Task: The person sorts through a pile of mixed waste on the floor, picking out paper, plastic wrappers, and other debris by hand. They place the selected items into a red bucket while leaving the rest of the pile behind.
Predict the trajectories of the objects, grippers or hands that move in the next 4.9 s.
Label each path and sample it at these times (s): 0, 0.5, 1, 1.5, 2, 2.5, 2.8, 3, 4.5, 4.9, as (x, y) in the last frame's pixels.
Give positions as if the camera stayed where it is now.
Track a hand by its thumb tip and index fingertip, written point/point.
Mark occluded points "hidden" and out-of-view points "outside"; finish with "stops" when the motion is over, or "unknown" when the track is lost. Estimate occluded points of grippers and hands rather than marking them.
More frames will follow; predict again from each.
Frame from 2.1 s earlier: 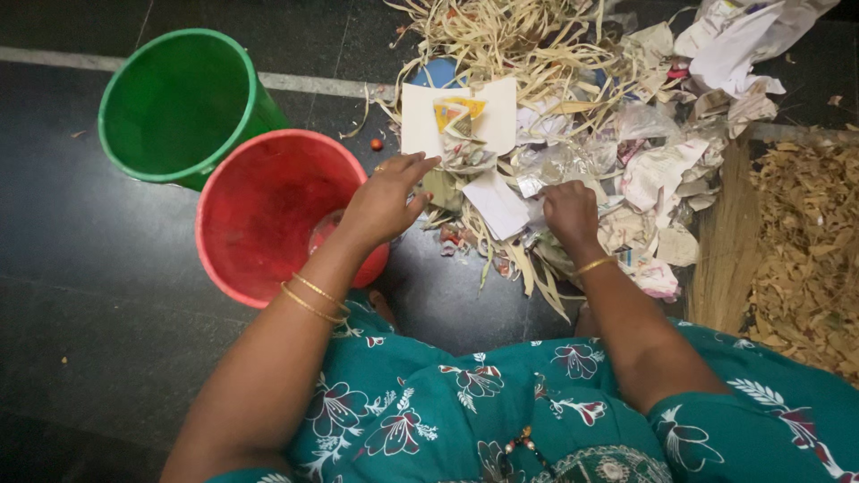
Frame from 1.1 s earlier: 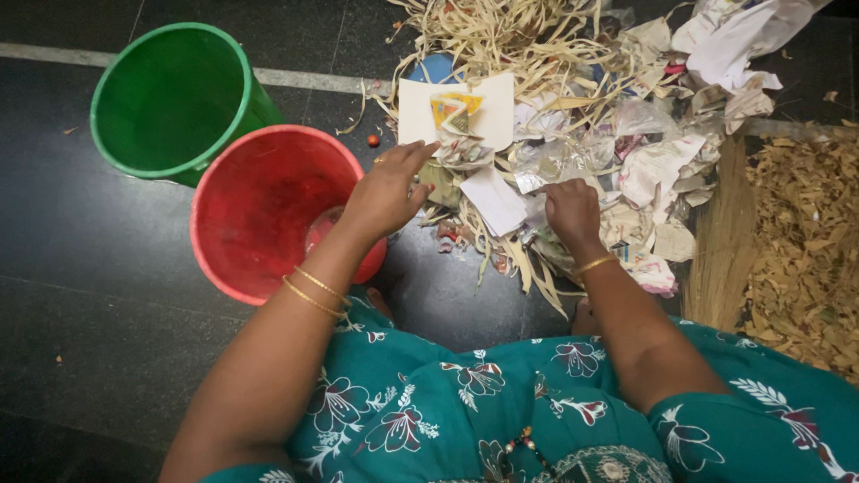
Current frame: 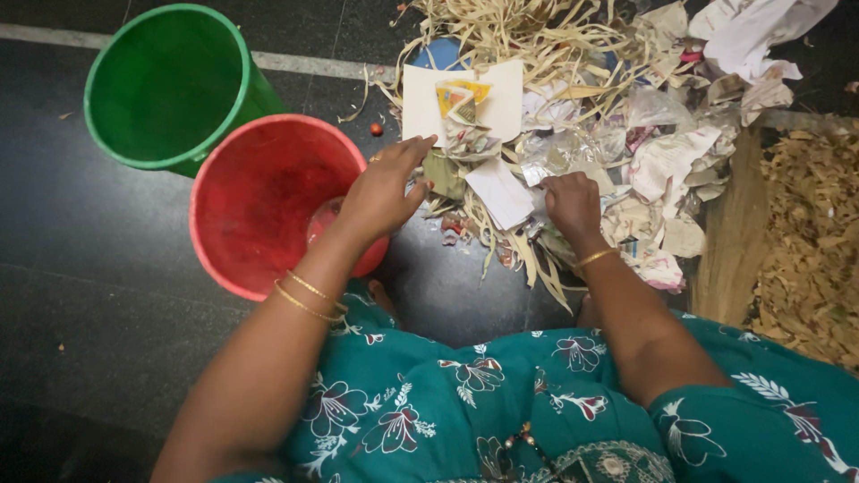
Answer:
yellow and white printed wrapper: (464, 117) (464, 117) (464, 117) (464, 117) (476, 120) (490, 83) (453, 83) (435, 85) (277, 164) (288, 168)
left hand: (427, 186)/(432, 137) (370, 154)/(357, 105) (311, 158)/(292, 121) (274, 177)/(258, 149) (246, 192)/(222, 168) (344, 157)/(338, 120) (446, 170)/(395, 108) (443, 162)/(442, 122) (240, 160)/(236, 131) (273, 163)/(269, 143)
right hand: (551, 191)/(544, 185) (541, 188)/(536, 178) (510, 156)/(520, 120) (471, 159)/(471, 114) (491, 149)/(493, 142) (527, 90)/(536, 73) (489, 112)/(495, 84) (441, 151)/(445, 128) (377, 167)/(376, 115) (350, 156)/(348, 128)

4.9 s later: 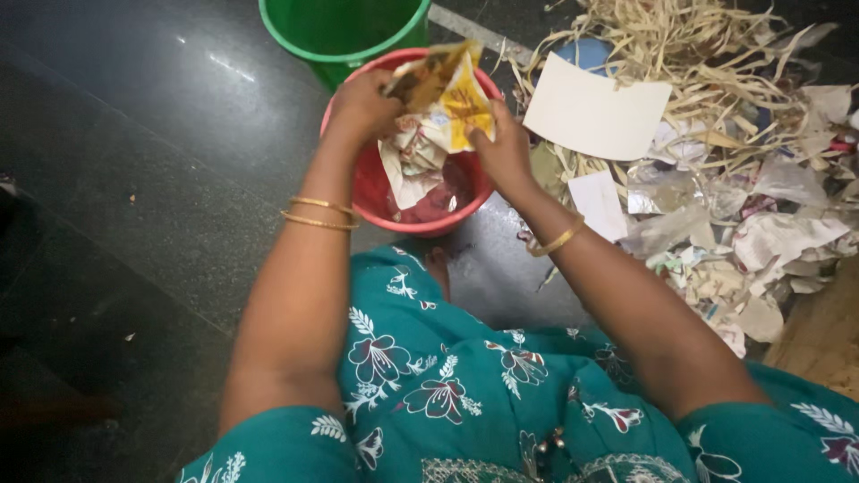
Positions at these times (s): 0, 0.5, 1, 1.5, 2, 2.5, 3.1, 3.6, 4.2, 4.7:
yellow and white printed wrapper: (429, 118) (428, 134) (433, 121) (405, 89) (404, 96) (409, 116) (420, 196) stops
shiny clear plastic pouch: (663, 188) (663, 188) (663, 188) (663, 188) (663, 188) (663, 188) (663, 188) (663, 188) (647, 203) (657, 204)
left hand: (396, 110)/(398, 89) (426, 128)/(438, 110) (415, 111)/(429, 92) (369, 77)/(375, 66) (352, 72)/(360, 50) (363, 96)/(375, 82) (346, 94)/(360, 77) (475, 147)/(498, 128) (530, 185)/(548, 171) (526, 184)/(543, 170)
right hand: (470, 130)/(480, 103) (443, 149)/(444, 115) (440, 167)/(430, 119) (437, 156)/(468, 91) (465, 135)/(466, 115) (479, 139)/(462, 124) (493, 157)/(492, 116) (518, 120)/(517, 91) (634, 199)/(632, 191) (608, 228)/(610, 228)

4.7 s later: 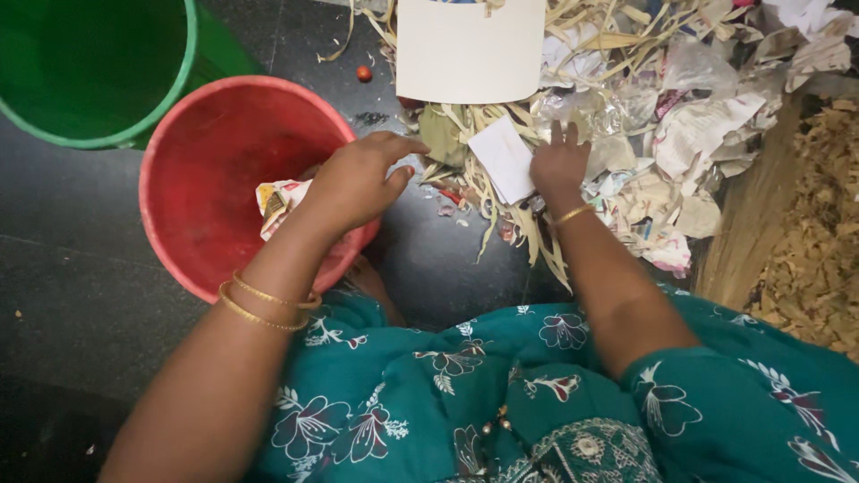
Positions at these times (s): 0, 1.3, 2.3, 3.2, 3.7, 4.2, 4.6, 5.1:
shiny clear plastic pouch: (577, 118) (241, 221) hidden hidden hidden hidden hidden hidden
small translucent plastic bag: (574, 174) (574, 174) (574, 174) (574, 174) (579, 173) (597, 148) (463, 203) (257, 197)
left hand: (406, 171)/(421, 146) (219, 125)/(205, 94) (372, 180)/(384, 162) (472, 213)/(492, 168) (464, 204)/(474, 176) (468, 188)/(473, 139) (431, 169)/(428, 91) (252, 145)/(271, 133)
right hand: (541, 153)/(544, 151) (340, 230)/(314, 211) (419, 168)/(415, 161) (605, 138)/(608, 134) (574, 160)/(574, 158) (623, 84)/(621, 80) (519, 78)/(512, 71) (387, 153)/(374, 129)

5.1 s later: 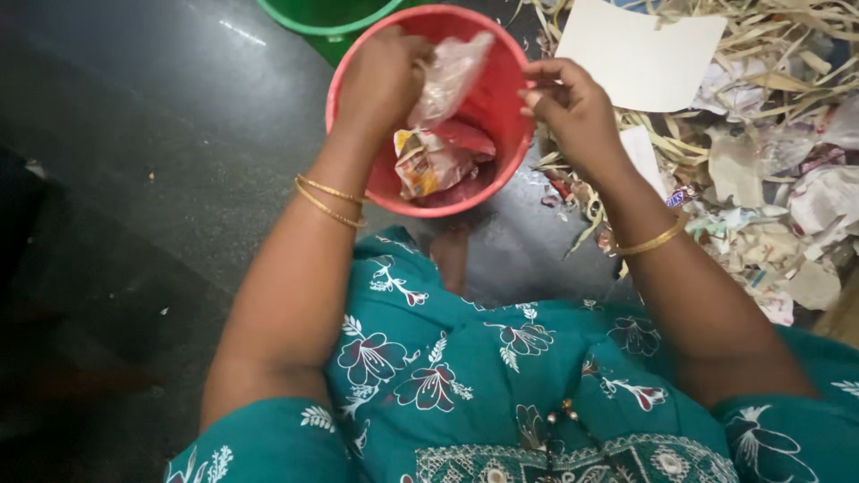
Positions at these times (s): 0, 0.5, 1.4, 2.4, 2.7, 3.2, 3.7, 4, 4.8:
small translucent plastic bag: (450, 76) (420, 116) (468, 163) (468, 163) (468, 163) (468, 163) (468, 163) (468, 163) hidden
Snickers wrapper: (679, 197) (679, 197) (679, 197) (679, 197) (639, 204) (677, 150) (544, 80) (464, 186) (464, 186)
left hand: (413, 62)/(430, 57) (400, 87)/(404, 88) (478, 85)/(488, 85) (537, 135)/(552, 135) (489, 75)/(520, 73) (453, 126)/(470, 121) (454, 74)/(477, 42) (442, 72)/(464, 52) (524, 134)/(536, 136)
right hand: (532, 96)/(527, 72) (510, 118)/(504, 105) (656, 76)/(651, 69) (639, 189)/(636, 182) (631, 196)/(630, 193) (681, 130)/(690, 139) (590, 106)/(577, 83) (504, 157)/(484, 134) (740, 182)/(736, 173)

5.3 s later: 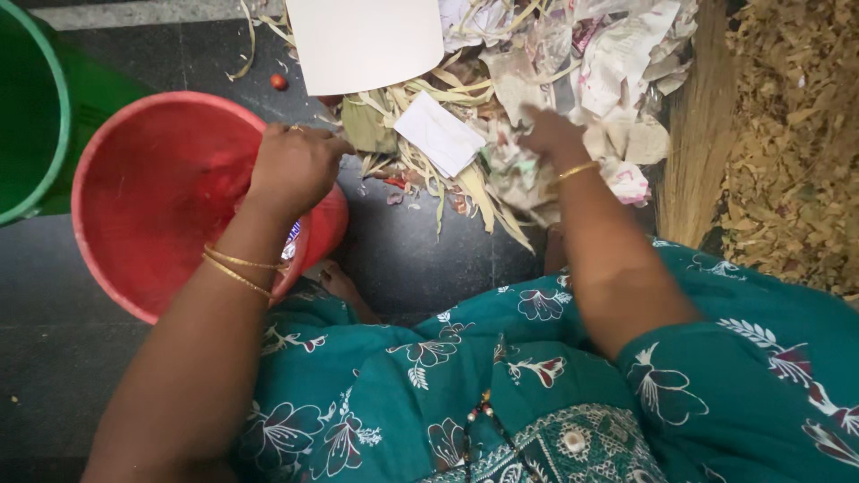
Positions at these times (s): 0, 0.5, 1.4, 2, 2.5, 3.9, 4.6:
knotted clear plastic bag: outside outside outside outside outside outside (206, 102)
crumpled newspaper piece: (521, 168) (510, 215) (516, 224) stops
grey-beige paper scrap: (517, 81) (517, 81) (517, 81) (518, 65) (492, 152) stops
left hand: (329, 154)/(344, 155) (330, 152)/(343, 152) (338, 157)/(347, 155) (346, 156)/(357, 156) (351, 159)/(357, 157) (300, 104)/(311, 84) (180, 71)/(191, 81)
right hand: (517, 143)/(522, 111) (481, 160)/(468, 147) (537, 108)/(536, 101) (512, 117)/(509, 93) (525, 72)/(525, 87) outside (316, 145)/(296, 144)

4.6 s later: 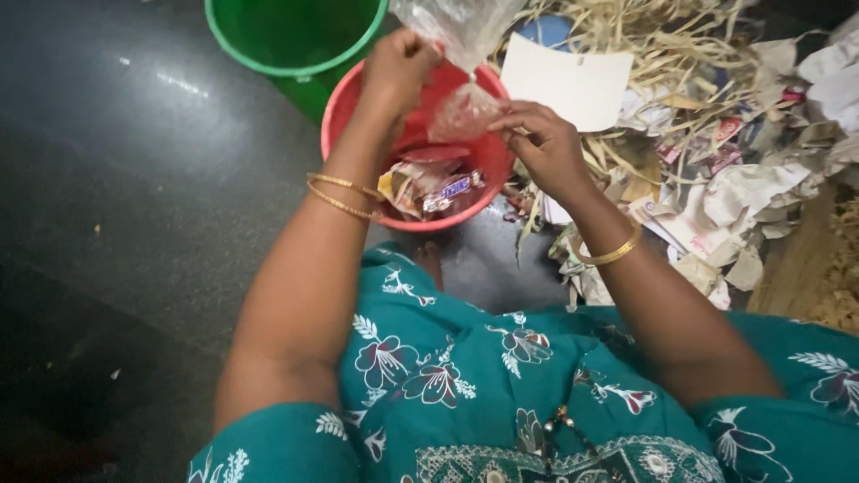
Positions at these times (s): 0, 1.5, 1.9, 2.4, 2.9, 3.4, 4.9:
knotted clear plastic bag: (463, 70) (400, 164) stops
large cream card sheet: (566, 85) (566, 85) (566, 85) (566, 85) (566, 85) (566, 85) (622, 102)
left hand: (442, 45)/(435, 55) (529, 144)/(556, 129) (512, 155)/(530, 149) (505, 152)/(524, 148) (510, 156)/(525, 153) (505, 157)/(521, 155) (508, 139)/(527, 112)
right hand: (509, 136)/(497, 128) (630, 131)/(623, 121) (715, 174)/(712, 166) (622, 210)/(625, 201) (580, 207)/(579, 194) (582, 233)/(585, 235) (701, 99)/(694, 87)

